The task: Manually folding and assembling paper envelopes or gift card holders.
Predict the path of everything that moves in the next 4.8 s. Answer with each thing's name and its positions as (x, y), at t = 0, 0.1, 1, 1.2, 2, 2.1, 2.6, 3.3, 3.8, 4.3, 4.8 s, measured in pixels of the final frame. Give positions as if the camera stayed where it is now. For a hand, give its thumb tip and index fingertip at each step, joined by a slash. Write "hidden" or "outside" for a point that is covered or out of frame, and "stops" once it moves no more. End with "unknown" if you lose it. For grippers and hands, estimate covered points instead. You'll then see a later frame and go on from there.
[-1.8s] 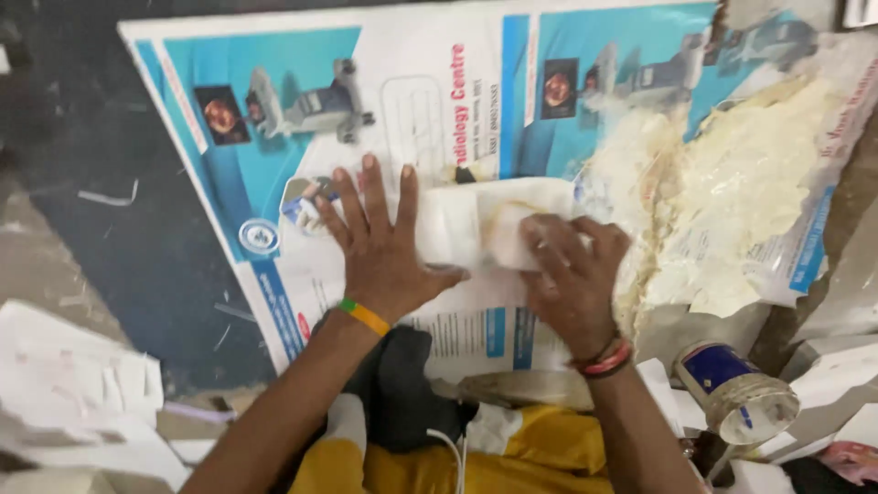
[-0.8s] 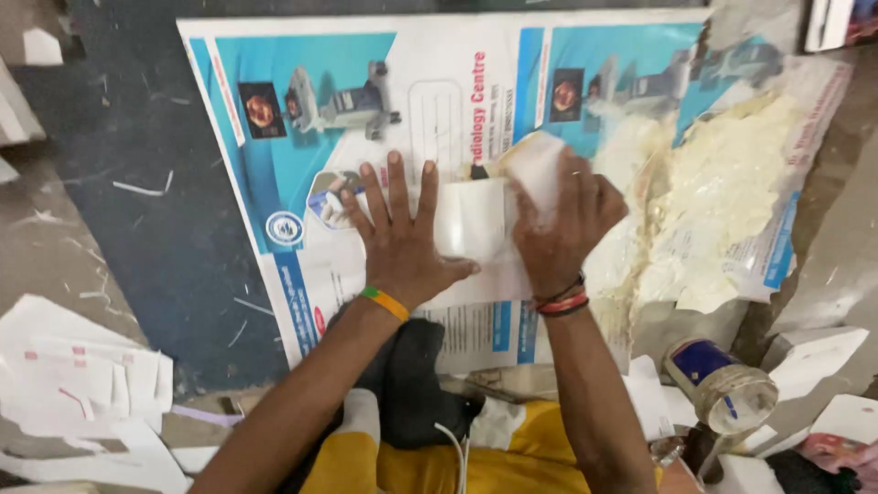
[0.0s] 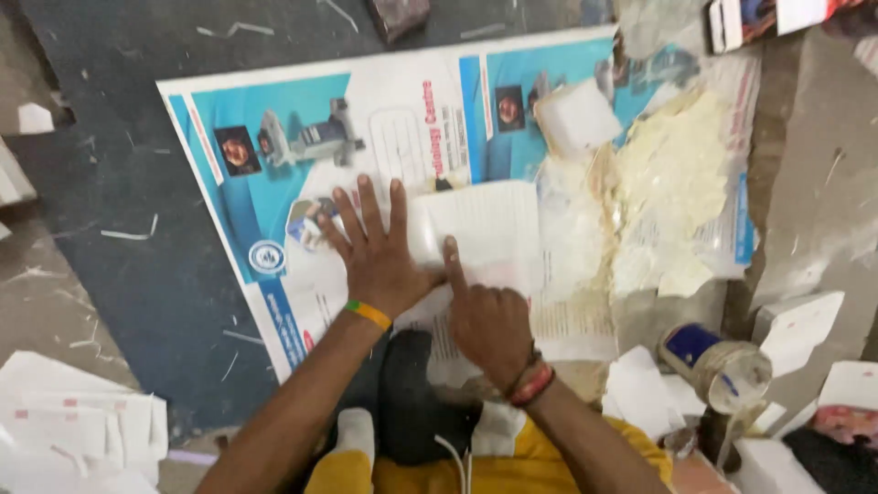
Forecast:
stack of white and pink envelope blanks: (450, 251) (450, 251) (450, 251) (491, 244) (460, 253) (458, 258) (364, 280) (221, 43) (247, 64) stops
left hand: (459, 263)/(394, 176) (462, 288)/(400, 203) (462, 260)/(422, 165) (464, 235)/(454, 192) (408, 228)/(417, 211) (407, 243)/(416, 218) (334, 288)/(338, 259) (195, 92)/(180, 69) (446, 263)/(467, 245) (449, 255)/(470, 238) (440, 262)/(464, 240)
right hand: (478, 297)/(475, 233) (517, 294)/(515, 237) (547, 317)/(560, 282) (463, 335)/(468, 302) (469, 338)/(527, 314) (457, 349)/(499, 317) (409, 313)/(419, 313) (493, 274)/(497, 263) (517, 293)/(516, 277) (504, 295)/(508, 286) (505, 292)/(505, 292)

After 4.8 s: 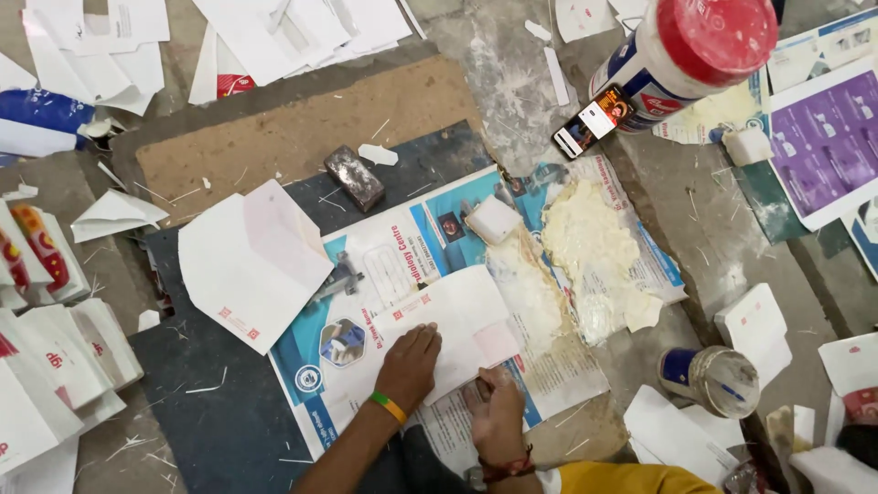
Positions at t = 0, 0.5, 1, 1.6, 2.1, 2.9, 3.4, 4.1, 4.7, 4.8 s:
stack of white and pink envelope blanks: (444, 332) (464, 337) (478, 337) (478, 334) (433, 363) (428, 371) (418, 367) stops
left hand: (427, 358)/(438, 334) (439, 367)/(447, 342) (448, 384)/(434, 353) (431, 384)/(431, 374) (404, 342)/(412, 322) (391, 405)/(407, 377) (394, 398)/(400, 370) (393, 392)/(393, 372) stops
right hand: (487, 369)/(488, 370) (480, 371)/(491, 357) (505, 369)/(510, 363) (495, 358)/(505, 340) (453, 407)/(465, 390) (483, 357)/(478, 339) (469, 379)/(476, 350) (470, 356)/(475, 342) (458, 377)/(454, 347) (462, 362)/(470, 337)

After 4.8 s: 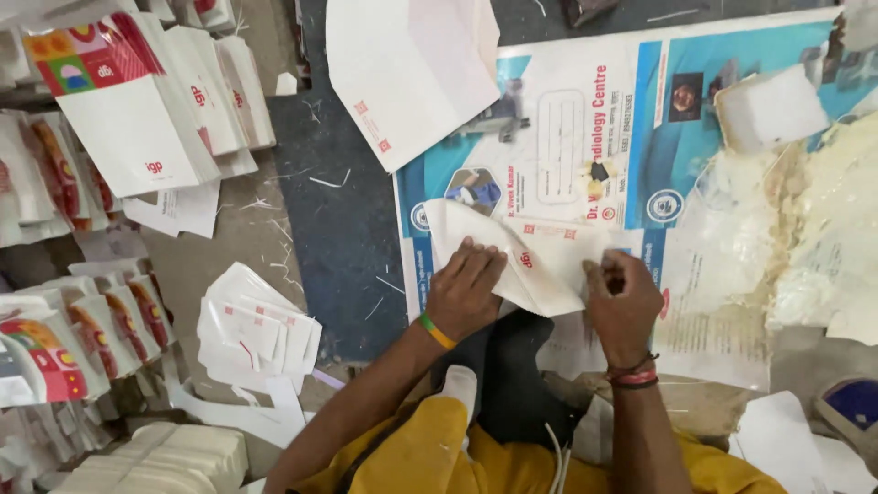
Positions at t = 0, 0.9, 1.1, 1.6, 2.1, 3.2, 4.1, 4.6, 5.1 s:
stack of white and pink envelope blanks: (528, 257) (519, 259) (518, 265) (519, 263) (515, 258) (512, 252) (502, 246) (501, 253) (510, 252)
left hand: (491, 274)/(503, 252) (495, 275)/(502, 255) (488, 278)/(498, 255) (492, 281)/(502, 257) (488, 281)/(493, 255) (488, 279)/(487, 255) (493, 276)/(481, 252) (490, 278)/(492, 236) (471, 267)/(493, 244)
right hand: (584, 266)/(609, 242) (578, 267)/(587, 232) (563, 281)/(569, 256) (572, 277)/(571, 258) (554, 276)/(569, 248) (555, 259)/(571, 235) (534, 258)/(554, 229) (543, 309)/(542, 287) (565, 249)/(554, 233)

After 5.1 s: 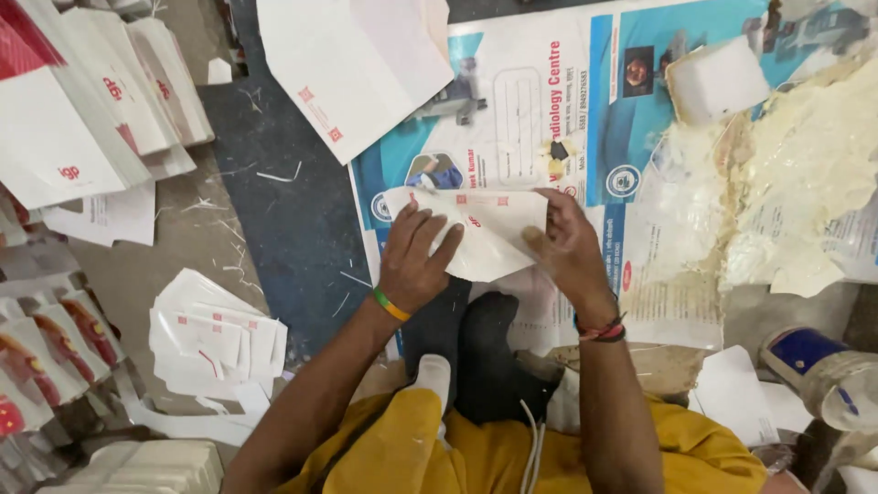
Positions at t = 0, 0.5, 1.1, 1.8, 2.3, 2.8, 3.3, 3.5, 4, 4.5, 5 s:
stack of white and pink envelope blanks: (475, 232) (469, 222) (464, 217) (464, 215) (469, 226) (468, 223) (471, 211) (469, 216) (464, 226) (459, 220) (467, 205)
left hand: (436, 250)/(457, 225) (430, 242)/(443, 215) (424, 237)/(439, 213) (428, 240)/(434, 213) (426, 250)/(435, 226) (422, 248)/(436, 223) (429, 240)/(435, 213) (428, 241)/(435, 221) (426, 262)/(430, 233) (423, 251)/(425, 225) (427, 234)/(427, 212)
right hand: (529, 225)/(517, 208) (535, 218)/(541, 205) (530, 204)/(537, 191) (496, 222)/(512, 195) (512, 240)/(514, 231) (530, 214)/(530, 199) (495, 233)/(511, 200) (517, 208)/(522, 189) (479, 270)/(488, 219) (514, 200)/(495, 201) (514, 197)/(516, 192)

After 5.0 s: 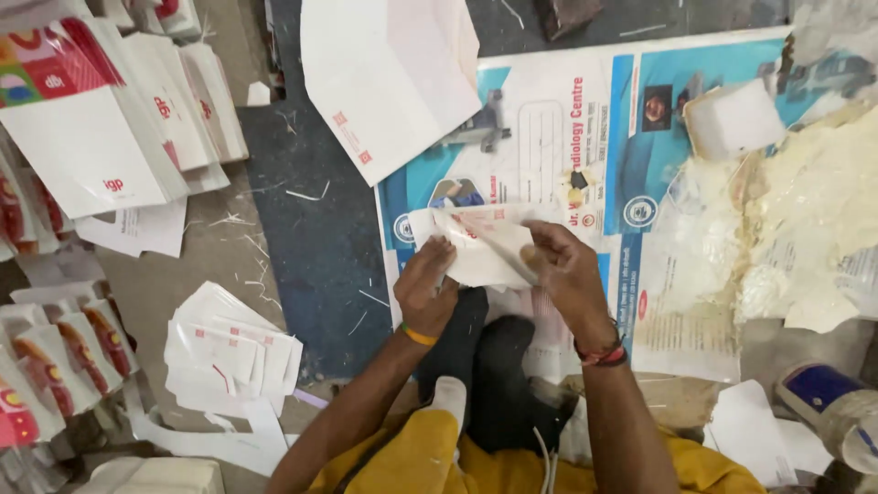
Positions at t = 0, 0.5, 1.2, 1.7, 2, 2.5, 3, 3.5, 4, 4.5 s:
stack of white and pink envelope blanks: (487, 244) (486, 252) (475, 244) (480, 253) (476, 253) (474, 257) (478, 261) (475, 253) (472, 251) (494, 264)
left hand: (448, 270)/(450, 250) (442, 273)/(446, 256) (443, 262)/(440, 246) (448, 270)/(445, 257) (446, 280)/(441, 260) (448, 280)/(440, 262) (450, 290)/(447, 269) (457, 272)/(432, 246) (474, 284)/(400, 235) (504, 289)/(511, 239)
right hand: (531, 238)/(532, 234) (534, 251)/(531, 229) (517, 232)/(522, 221) (515, 249)/(522, 228) (493, 291)/(499, 252) (492, 296)/(509, 241) (516, 240)/(530, 228) (496, 243)/(500, 221) (500, 247)/(508, 226) (512, 264)/(507, 252)

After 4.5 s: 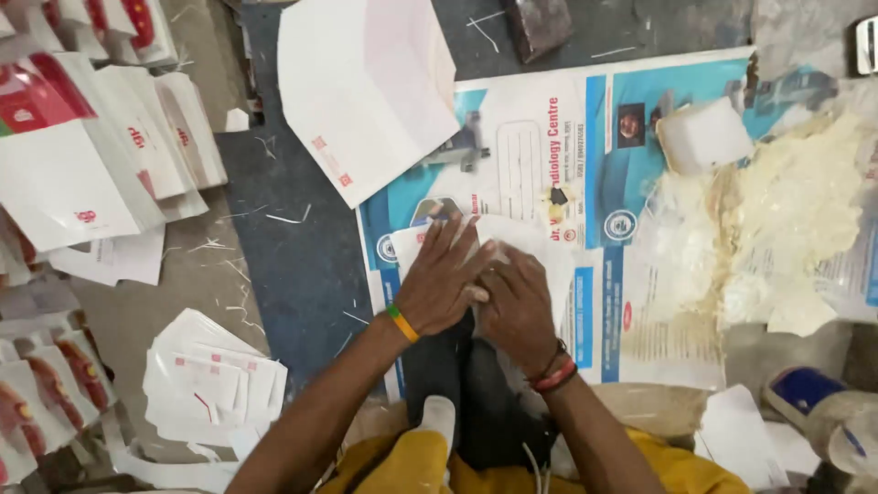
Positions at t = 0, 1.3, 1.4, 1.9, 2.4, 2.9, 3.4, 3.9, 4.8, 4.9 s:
stack of white and pink envelope blanks: (368, 93) (368, 93) (368, 93) (368, 93) (338, 80) (334, 94) (480, 239) (501, 268) (476, 272) (475, 271)
stack of white and pink envelope blanks: (477, 268) (510, 295) stops
left hand: (487, 293)/(493, 243) (532, 292)/(528, 209) (531, 300)/(527, 217) (517, 294)/(488, 202) (358, 163)/(342, 137) (330, 168)/(296, 138) (376, 278)/(396, 250) (455, 231)/(473, 218) (434, 294)/(460, 272) (431, 297)/(457, 273)
right hand: (494, 268)/(488, 256) (634, 324)/(679, 249) (562, 303)/(598, 244) (543, 285)/(569, 249) (400, 75)/(428, 33) (387, 89)/(387, 64) (524, 278)/(553, 242) (484, 315)/(485, 317) (526, 281)/(519, 280) (531, 279)/(521, 273)

